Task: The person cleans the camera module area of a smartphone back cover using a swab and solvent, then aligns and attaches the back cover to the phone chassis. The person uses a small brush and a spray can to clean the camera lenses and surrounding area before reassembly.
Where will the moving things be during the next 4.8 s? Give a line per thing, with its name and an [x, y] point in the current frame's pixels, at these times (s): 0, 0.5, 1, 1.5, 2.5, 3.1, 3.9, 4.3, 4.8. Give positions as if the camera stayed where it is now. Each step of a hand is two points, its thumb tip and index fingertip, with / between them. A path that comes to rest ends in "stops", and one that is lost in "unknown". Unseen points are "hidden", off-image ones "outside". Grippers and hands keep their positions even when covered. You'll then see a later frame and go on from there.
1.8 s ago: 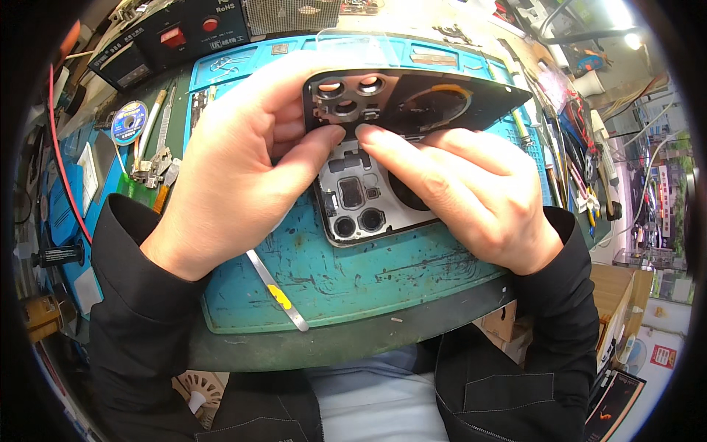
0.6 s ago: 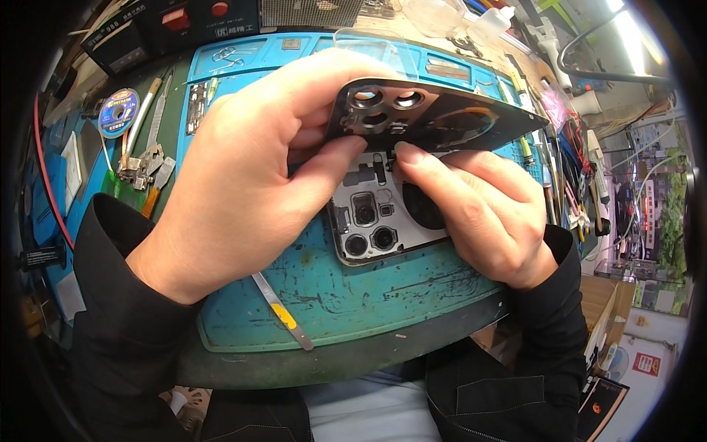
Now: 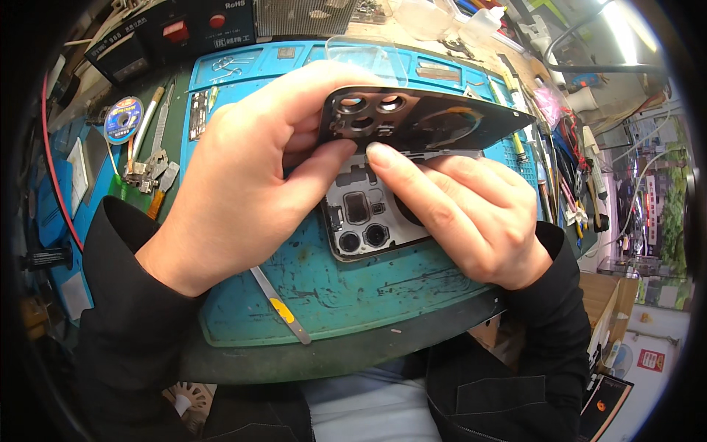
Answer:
smartphone back cover: [422, 119] [424, 122] [414, 115] [410, 110] [408, 125] [403, 117] [416, 121] [417, 120] [421, 140]
small clear plastic container: [367, 60] [367, 60] [367, 60] [367, 60] [367, 60] [367, 60] [367, 60] [378, 76] [420, 101]
left hand: [345, 148]/[375, 86] [343, 153]/[376, 91] [318, 147]/[349, 90] [303, 150]/[331, 82] [299, 161]/[338, 100] [297, 160]/[321, 83] [298, 166]/[330, 106] [300, 164]/[336, 102] [305, 158]/[348, 95]
right hand: [422, 193]/[389, 147] [419, 191]/[387, 147] [499, 148]/[512, 96] [482, 139]/[488, 102] [473, 148]/[477, 112] [476, 143]/[475, 106] [439, 81]/[431, 63] [366, 66]/[362, 62] [400, 78]/[390, 77]

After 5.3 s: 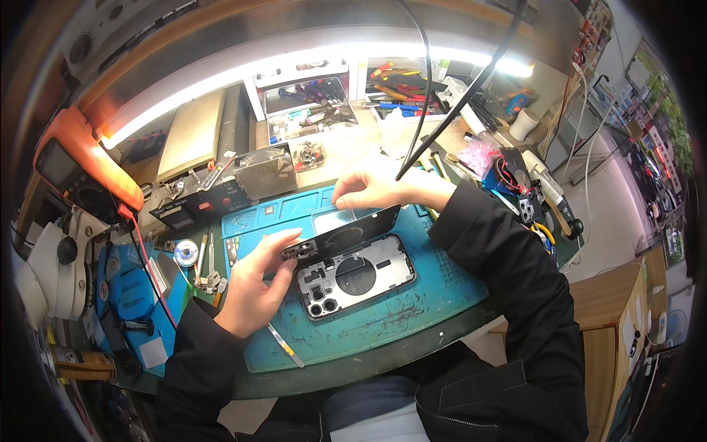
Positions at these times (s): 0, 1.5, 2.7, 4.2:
left hand: [290, 266]/[297, 231] [189, 239]/[235, 220] [212, 237]/[210, 205] [241, 318]/[233, 292]
right hand: [339, 208]/[336, 201] [447, 171]/[450, 159] [487, 225]/[489, 202] [213, 309]/[209, 281]

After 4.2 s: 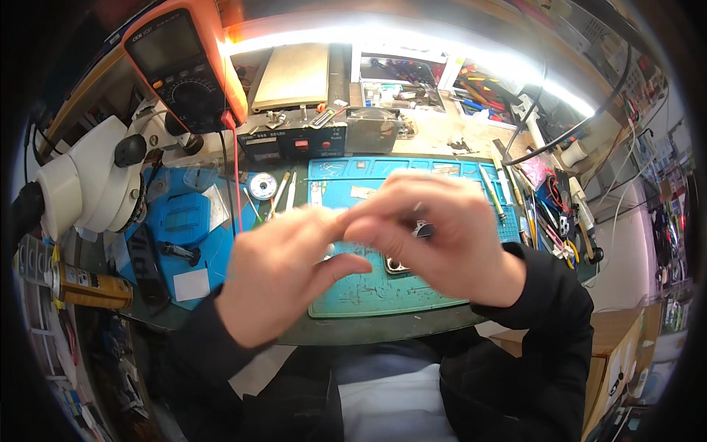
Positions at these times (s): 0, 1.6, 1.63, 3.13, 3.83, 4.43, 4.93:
small clear plastic container: [421, 186] [421, 186] [421, 186] [420, 198] [456, 176] [497, 237] [497, 237]
metal pry tool with yellow band: hidden [483, 202] [484, 202] [436, 181] [462, 160] [505, 175] [484, 116]
white cleaning cloth: hidden [306, 257] [308, 257] hidden [329, 269] stops
small translucent solvent bottle: [475, 124] [475, 124] [475, 124] [475, 124] [475, 124] [475, 124] [465, 135]
left hand: [345, 254]/[347, 226] [276, 269]/[285, 245] [275, 269]/[284, 245] [377, 234]/[399, 210] [373, 233]/[397, 213] [362, 226]/[386, 197] [368, 230]/[390, 206]
right hand: [357, 234]/[353, 206] [455, 197]/[444, 189] [455, 197]/[444, 189] [438, 186]/[441, 178] [472, 168]/[476, 168] [504, 182]/[513, 172] [471, 143]/[472, 127]

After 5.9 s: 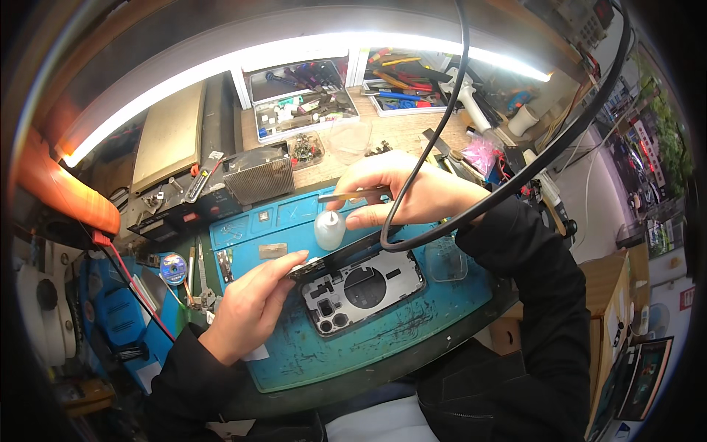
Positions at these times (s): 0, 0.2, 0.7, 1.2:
metal pry tool with yellow band: [352, 196] [366, 193] [396, 182] [402, 179]
left hand: [290, 285]/[304, 253] [290, 285]/[304, 254] [288, 284]/[301, 254] [283, 281]/[288, 242]
right hand: [353, 228]/[333, 202] [356, 215]/[331, 187] [396, 202]/[383, 200] [407, 201]/[390, 200]

